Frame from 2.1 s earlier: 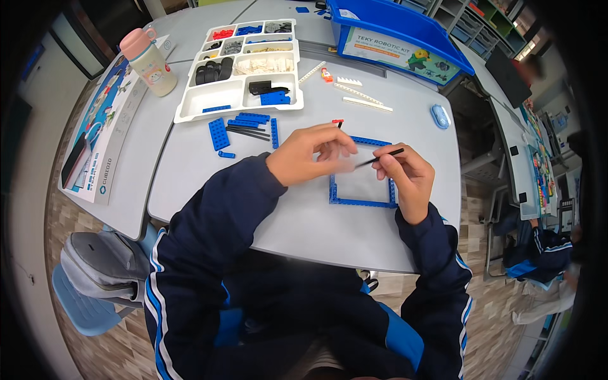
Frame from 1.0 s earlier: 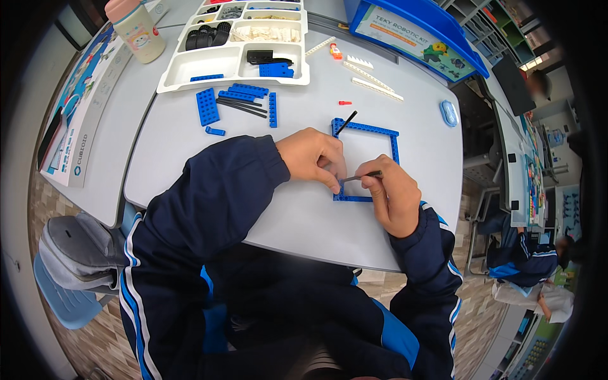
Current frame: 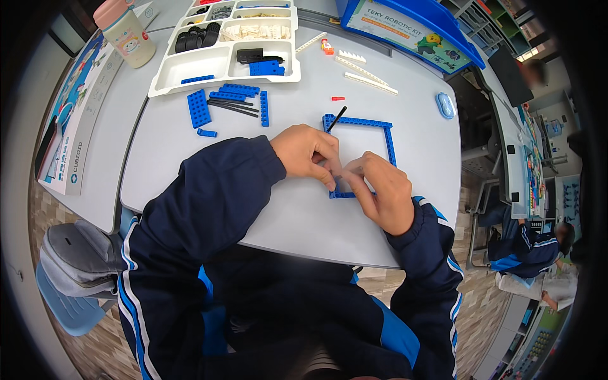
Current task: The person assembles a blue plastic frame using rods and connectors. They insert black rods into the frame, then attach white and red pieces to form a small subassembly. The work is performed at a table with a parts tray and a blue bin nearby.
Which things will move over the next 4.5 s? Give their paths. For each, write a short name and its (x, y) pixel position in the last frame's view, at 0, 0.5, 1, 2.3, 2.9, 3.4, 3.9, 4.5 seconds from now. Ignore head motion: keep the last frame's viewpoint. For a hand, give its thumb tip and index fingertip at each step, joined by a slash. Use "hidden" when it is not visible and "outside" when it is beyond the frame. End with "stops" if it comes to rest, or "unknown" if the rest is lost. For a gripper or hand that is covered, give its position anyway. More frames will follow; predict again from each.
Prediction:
black axle rod: (346, 175) (346, 173) (342, 166) (342, 166) (342, 166) (342, 166) (342, 166) (323, 163)
small blue connector: hidden hidden (257, 179) (257, 179) (262, 168) (394, 226) (420, 128) (388, 118)
left hand: (331, 191)/(334, 178) (325, 184)/(330, 176) (322, 128)/(321, 117) (282, 69)/(277, 62) (255, 172)/(249, 161) (359, 210)/(379, 196) (318, 63)/(308, 45) (313, 138)/(325, 99)
right hand: (346, 177)/(349, 170) (348, 179)/(354, 167) (364, 165)/(369, 163) unknown

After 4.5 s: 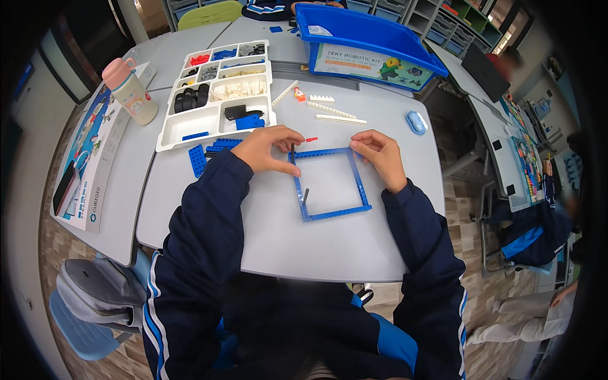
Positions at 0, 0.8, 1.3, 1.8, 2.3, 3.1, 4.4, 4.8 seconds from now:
blue rectangular beam frame: (329, 183) (331, 185) (330, 185) (330, 184) (326, 181) (326, 182) (325, 181) (319, 171)
black axle rod: (305, 197) (311, 199) (308, 198) (309, 194) (299, 188) (297, 187) (297, 185) (285, 191)
left hand: (295, 176)/(302, 141) (306, 177)/(315, 152) (305, 176)/(315, 152) (305, 175)/(315, 152) (303, 167)/(312, 146) (301, 167)/(308, 146) (303, 155)/(305, 145) (302, 139)/(304, 133)
right hand: (354, 143)/(353, 142) (349, 147)/(354, 150) (348, 146)/(357, 152) (346, 144)/(355, 150) (349, 145)/(359, 153) (346, 146)/(357, 150) (348, 143)/(350, 152) (350, 127)/(348, 140)

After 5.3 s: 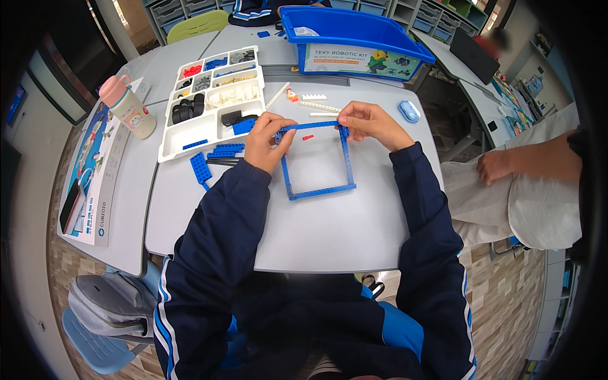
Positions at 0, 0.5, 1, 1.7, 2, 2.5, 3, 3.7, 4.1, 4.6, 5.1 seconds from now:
blue rectangular beam frame: (315, 160) (314, 153) (317, 170) (304, 203) (305, 203) (307, 202) (322, 184) (319, 187) (317, 192) (317, 204) (317, 218)
black axle rod: (288, 186) (292, 207) (277, 212) (273, 224) (272, 226) (275, 229) (287, 234) (280, 235) (280, 232) (279, 237) (284, 243)
small blue connector: (342, 126) (347, 121) (360, 171) (356, 249) (356, 248) (359, 243) (363, 219) (367, 187) (368, 203) (365, 230) (371, 254)
left hand: (292, 131)/(296, 124) (287, 130)/(291, 119) (268, 148)/(268, 140) (271, 179)/(260, 184) (271, 182)/(261, 186) (269, 179)/(263, 186) (268, 171)/(266, 158) (270, 175)/(269, 165) (266, 173)/(266, 175) (268, 176)/(267, 184) (267, 198)/(266, 206)
right hand: (340, 118)/(340, 122) (343, 116)/(336, 107) (352, 175)/(363, 144) (340, 234)/(365, 206) (339, 236)/(363, 206) (339, 231)/(362, 198) (345, 191)/(353, 162) (344, 202)/(353, 169) (349, 210)/(357, 178) (338, 241)/(373, 198) (343, 265)/(373, 211)

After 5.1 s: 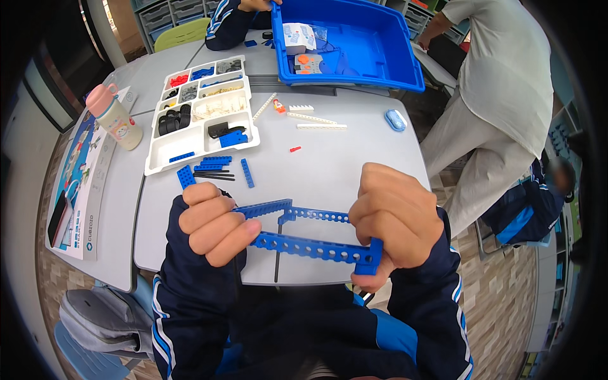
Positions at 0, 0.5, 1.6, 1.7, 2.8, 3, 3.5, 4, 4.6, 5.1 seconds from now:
blue rectangular beam frame: (310, 234) (315, 214) (354, 185) (359, 188) (326, 174) (327, 177) (327, 180) (323, 191) stops
small blue connector: (366, 268) (367, 228) (391, 229) (392, 232) (411, 226) (411, 230) (407, 239) hidden hidden hidden
left hand: (257, 214)/(258, 223) (267, 205)/(259, 198) (312, 227)/(337, 152) (333, 232)/(363, 170) (366, 223)/(402, 193) (367, 226)/(400, 197) (360, 233)/(397, 206) (363, 256)/(389, 231) (363, 248)/(381, 224) (356, 254)/(384, 230)
right hand: (338, 279)/(366, 225) (346, 238)/(361, 199) (358, 224)/(394, 191) (357, 225)/(394, 193) (371, 255)/(396, 184) (365, 251)/(394, 184) (358, 255)/(391, 193) (362, 287)/(394, 216) (372, 281)/(390, 188) (377, 280)/(392, 191)

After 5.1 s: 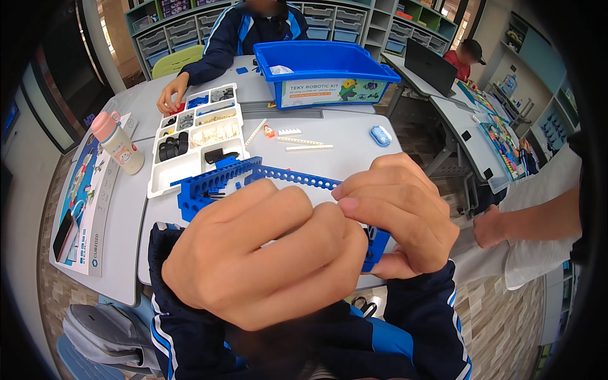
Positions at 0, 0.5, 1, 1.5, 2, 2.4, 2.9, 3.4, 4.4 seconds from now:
blue rectangular beam frame: (287, 203) (286, 209) (290, 212) (288, 204) (275, 201) (276, 202) (277, 207) (278, 212) (309, 205)
left hand: (325, 255)/(342, 231) (325, 253)/(342, 231) (330, 253)/(346, 230) (330, 247)/(345, 228) (318, 247)/(330, 230) (320, 248)/(336, 220) (332, 261)/(339, 222) (332, 266)/(332, 224) (307, 154)/(317, 129)
right hand: (342, 275)/(347, 198) (344, 242)/(347, 203) (343, 252)/(353, 203) (349, 245)/(348, 199) (351, 244)/(361, 208) (352, 239)/(370, 207) (352, 243)/(370, 205) (355, 248)/(368, 210) (382, 204)/(384, 157)

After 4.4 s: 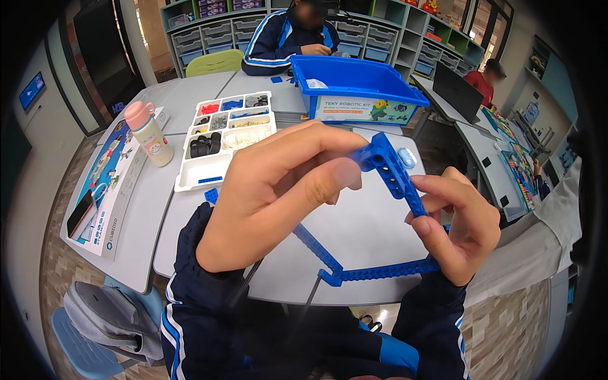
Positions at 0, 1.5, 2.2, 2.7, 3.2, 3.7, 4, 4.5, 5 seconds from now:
blue rectangular beam frame: (347, 214) (343, 211) (378, 188) (382, 171) (383, 183) (373, 188) (359, 200) (370, 192) (366, 198)
black axle rod: (310, 299) (316, 295) (358, 253) (360, 227) (377, 248) (374, 252) (373, 267) (362, 250) (356, 269)
small blue connector: (391, 180) (354, 144) hidden hidden hidden hidden hidden hidden hidden
small blue connector: hidden hidden hidden hidden (217, 221) (232, 203) (326, 174) (362, 166) (362, 167)
left hand: (359, 168)/(361, 147) (340, 146)/(342, 136) (307, 170)/(314, 143) (267, 174)/(265, 159) (227, 190)/(210, 187) (235, 212)/(228, 212) (327, 189)/(310, 166) (365, 177)/(355, 157) (365, 180)/(353, 160)
right hand: (409, 221)/(415, 178) (386, 179)/(380, 161) (408, 153)/(403, 133) (411, 152)/(414, 126) (422, 153)/(426, 123) (408, 162)/(408, 135) (382, 176)/(377, 147) (389, 169)/(378, 146) (387, 180)/(375, 140)

